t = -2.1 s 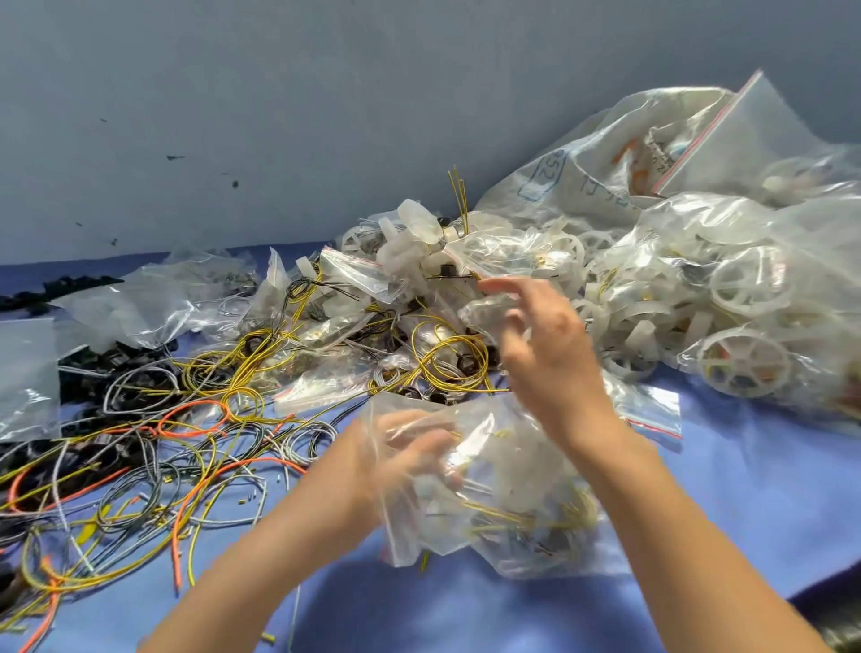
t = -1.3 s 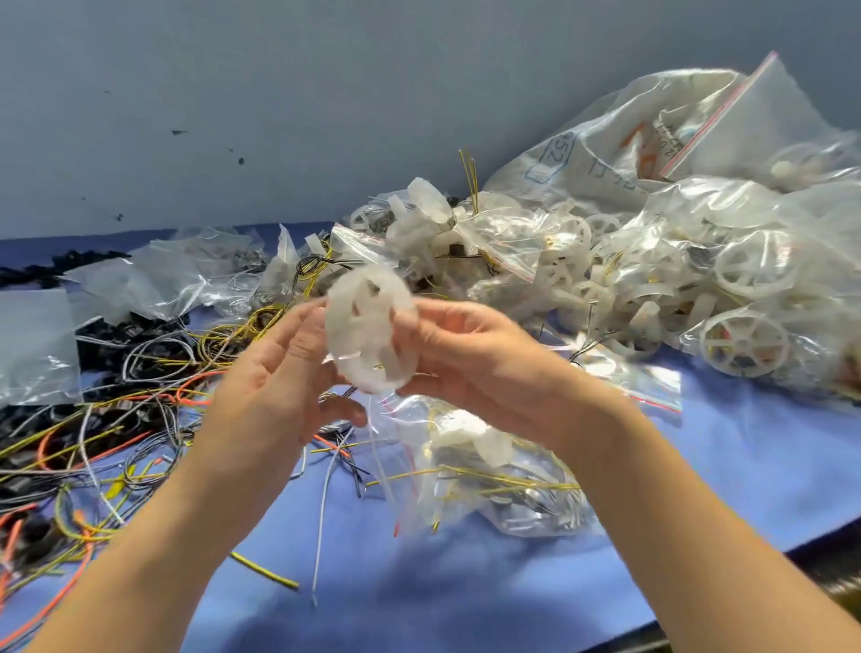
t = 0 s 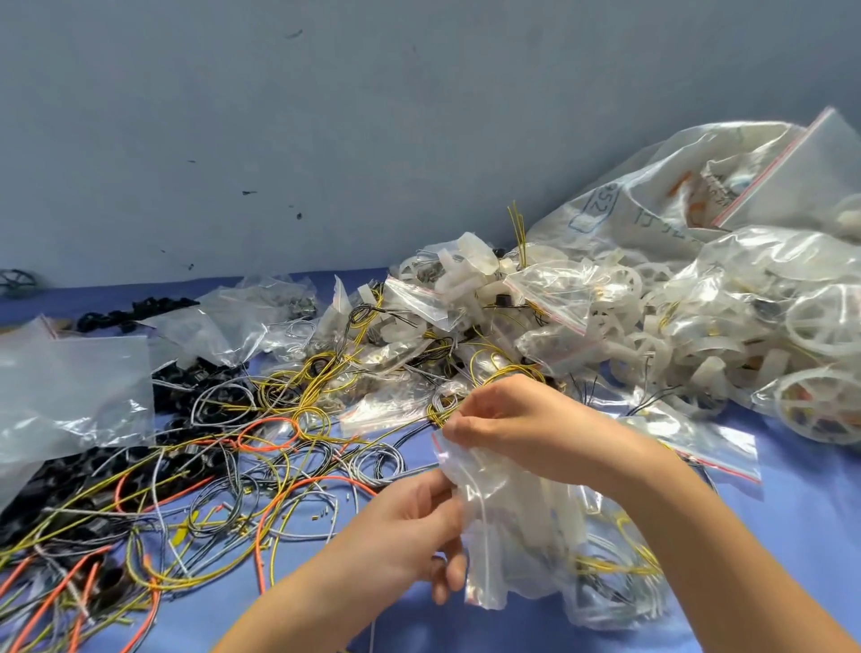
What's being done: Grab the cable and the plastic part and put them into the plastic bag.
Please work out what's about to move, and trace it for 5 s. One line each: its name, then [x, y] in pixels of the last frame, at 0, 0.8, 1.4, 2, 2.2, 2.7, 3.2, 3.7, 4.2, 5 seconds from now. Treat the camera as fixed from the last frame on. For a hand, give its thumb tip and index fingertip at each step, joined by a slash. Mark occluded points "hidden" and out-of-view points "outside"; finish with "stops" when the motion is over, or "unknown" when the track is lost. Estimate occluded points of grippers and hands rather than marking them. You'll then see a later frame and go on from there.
large clear zip bag of parts: [545, 532] [575, 514] [560, 512] [532, 519] stops
small zip bag of dark parts: [386, 407] [386, 407] [386, 407] [392, 399] [392, 399] [391, 373] [419, 363] [361, 373] [341, 341] [357, 343]
left hand: [494, 492]/[499, 503] [458, 521]/[493, 532] [373, 426]/[364, 414] [350, 413]/[360, 400] [358, 385]/[364, 388] [375, 242]/[389, 251] [365, 291]/[344, 291] [303, 270]/[313, 301] [215, 226]/[261, 248] [374, 409]/[387, 399]
right hand: [439, 424]/[462, 445] [417, 409]/[429, 424] [409, 435]/[406, 432] [431, 379]/[416, 355] [439, 363]/[424, 339] [404, 347]/[396, 314] [428, 344]/[402, 357] [388, 363]/[363, 371] [354, 409]/[378, 408] [396, 411]/[396, 394]

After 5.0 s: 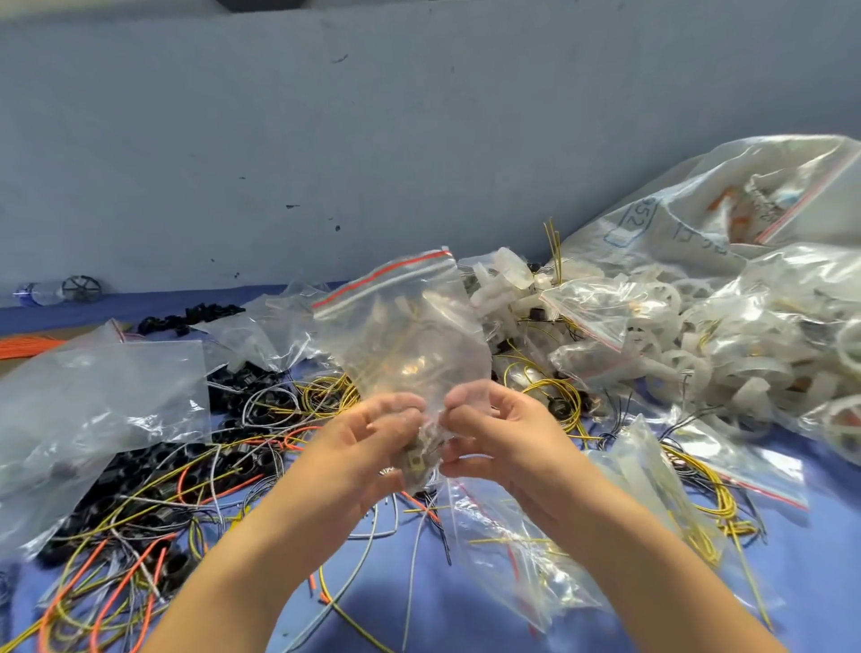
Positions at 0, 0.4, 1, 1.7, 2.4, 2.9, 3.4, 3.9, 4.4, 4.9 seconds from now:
large clear zip bag of parts: [565, 532] [565, 532] [565, 532] [565, 532] [578, 543] [556, 515] [550, 537] [569, 519] [562, 521] [529, 363]
small zip bag of dark parts: [406, 357] [413, 386] [429, 412] [407, 437] [454, 514] [424, 442] [469, 470] [516, 500] [524, 511] [511, 359]
left hand: [420, 419]/[430, 409] [413, 409]/[428, 409] [414, 407]/[421, 411] [368, 440]/[376, 457] [432, 508]/[453, 501] [383, 423]/[390, 438] [480, 449]/[500, 468] [496, 439]/[522, 447] [488, 538]/[498, 541] [432, 286]/[423, 277]
right hand: [439, 421]/[440, 405] [396, 456]/[413, 424] [426, 424]/[423, 385] [495, 400]/[454, 378] [491, 435]/[477, 451] [512, 405]/[501, 419] [468, 429]/[441, 440] [477, 414]/[473, 428] [466, 435]/[532, 457] [593, 274]/[572, 285]

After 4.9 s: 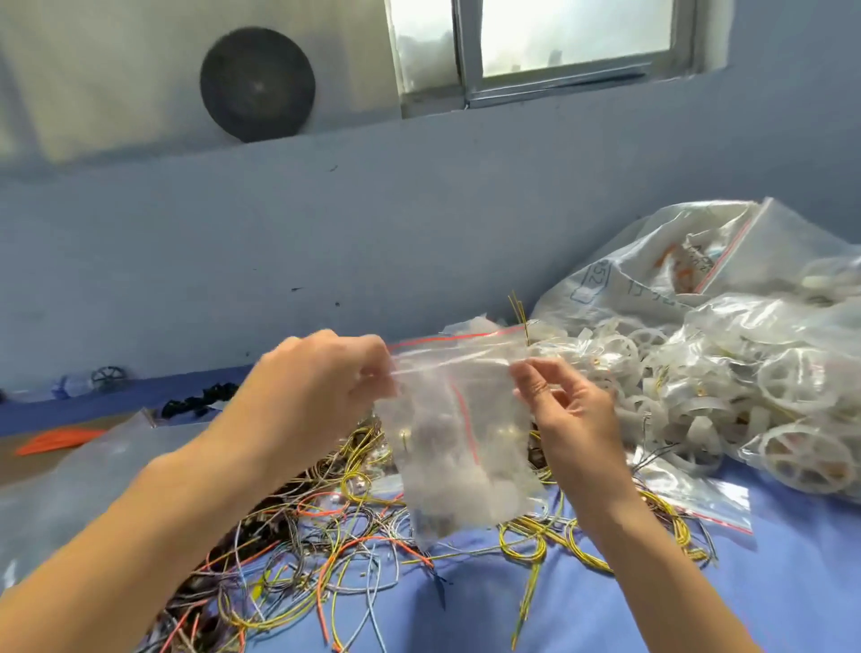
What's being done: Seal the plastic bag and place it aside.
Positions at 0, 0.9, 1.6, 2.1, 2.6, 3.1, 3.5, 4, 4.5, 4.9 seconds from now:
large clear zip bag of parts: [460, 434] [382, 558] [440, 564] [450, 563] [452, 568] [462, 563] [485, 530] [484, 517] [425, 546] [430, 474]
left hand: [400, 377]/[394, 370] [308, 454]/[285, 455] [455, 435]/[442, 460] [470, 432]/[462, 441] [497, 415]/[476, 441] [482, 403]/[466, 408] [404, 412]/[398, 413] [386, 391]/[368, 408] [432, 364]/[422, 388] [364, 290]/[359, 319]
right hand: [517, 357]/[505, 365] [468, 410]/[459, 406] [485, 415]/[468, 407] [492, 412]/[479, 416] [492, 411]/[479, 417] [500, 392]/[491, 411] [556, 367]/[548, 379] [566, 368]/[560, 377] [420, 376]/[425, 387] [435, 336]/[437, 341]

